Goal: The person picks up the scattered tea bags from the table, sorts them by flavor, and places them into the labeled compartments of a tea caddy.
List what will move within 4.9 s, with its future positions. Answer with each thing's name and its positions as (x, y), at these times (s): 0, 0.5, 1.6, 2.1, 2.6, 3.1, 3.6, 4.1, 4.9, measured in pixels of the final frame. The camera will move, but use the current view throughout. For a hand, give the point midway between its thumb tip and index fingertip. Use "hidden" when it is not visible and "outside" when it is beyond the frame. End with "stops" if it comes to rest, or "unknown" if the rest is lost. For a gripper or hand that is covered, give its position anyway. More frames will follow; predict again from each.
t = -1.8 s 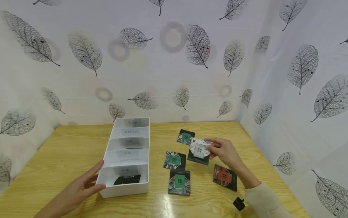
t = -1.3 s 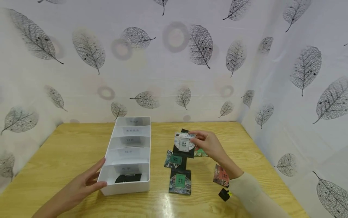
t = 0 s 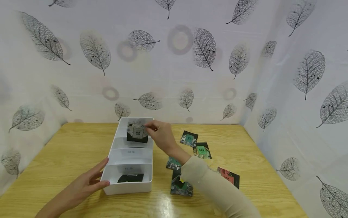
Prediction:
black tea bag with white label: (138, 133) (131, 147) stops
black floral tea bag with teal label: (173, 163) (173, 163) (173, 163) (173, 163) (173, 163) (180, 160) (182, 158) (184, 157) (183, 152)
right hand: (144, 128) (137, 146) (144, 142) (173, 133) (180, 147) (173, 160) (176, 155) (179, 154) (182, 146)

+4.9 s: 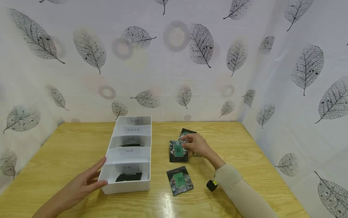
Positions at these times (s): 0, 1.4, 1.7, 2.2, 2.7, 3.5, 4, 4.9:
black floral tea bag with teal label: (179, 151) (169, 145) (163, 145) (151, 134) (140, 120) (133, 133) hidden hidden
right hand: (180, 144) (174, 136) (168, 135) (156, 125) (147, 116) (139, 134) (140, 135) (162, 123)

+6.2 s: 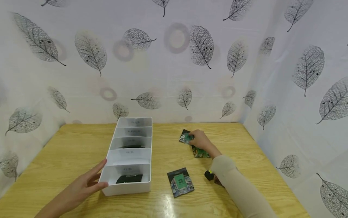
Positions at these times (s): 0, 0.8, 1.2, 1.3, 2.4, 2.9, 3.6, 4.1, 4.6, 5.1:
black floral tea bag with teal label: (187, 137) (181, 136) (180, 136) (180, 136) (178, 140) (174, 137) (166, 136) (155, 131) (139, 122) (133, 131)
right hand: (187, 139) (181, 138) (181, 134) (180, 132) (177, 134) (178, 130) (171, 129) (159, 124) (144, 118) (138, 130)

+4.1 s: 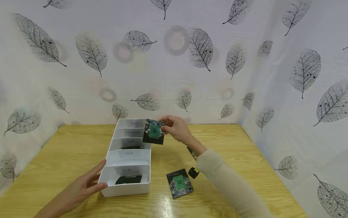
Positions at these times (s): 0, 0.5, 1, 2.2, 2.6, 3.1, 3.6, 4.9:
black floral tea bag with teal label: (154, 131) (139, 122) (133, 132) (135, 136) stops
right hand: (159, 125) (144, 119) (137, 131) (142, 133) (160, 127) (186, 128) (200, 138) (196, 150)

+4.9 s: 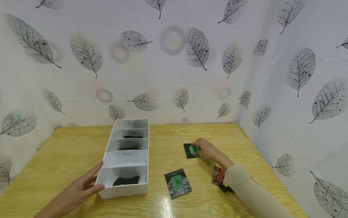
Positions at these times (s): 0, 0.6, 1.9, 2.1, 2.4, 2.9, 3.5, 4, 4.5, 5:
black tea bag with light green label: (192, 150) (193, 150) (191, 140) (191, 137) (189, 135) (184, 134) (170, 128) (155, 123) (140, 114) (132, 124)
right hand: (194, 150) (199, 154) (200, 142) (198, 137) (197, 131) (190, 129) (176, 121) (161, 115) (146, 109) (137, 121)

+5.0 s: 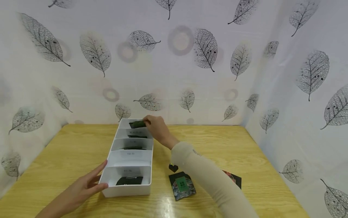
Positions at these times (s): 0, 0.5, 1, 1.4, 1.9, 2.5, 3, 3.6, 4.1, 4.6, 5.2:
black and gray tea bag with green label: (182, 185) (182, 185) (182, 185) (182, 185) (182, 185) (182, 185) (181, 184) (176, 184) (175, 181) (172, 178) (170, 179)
right hand: (143, 121) (143, 128) (146, 126) (157, 122) (174, 139) (187, 172) (179, 186) (177, 183) (178, 182) (177, 181) (177, 176)

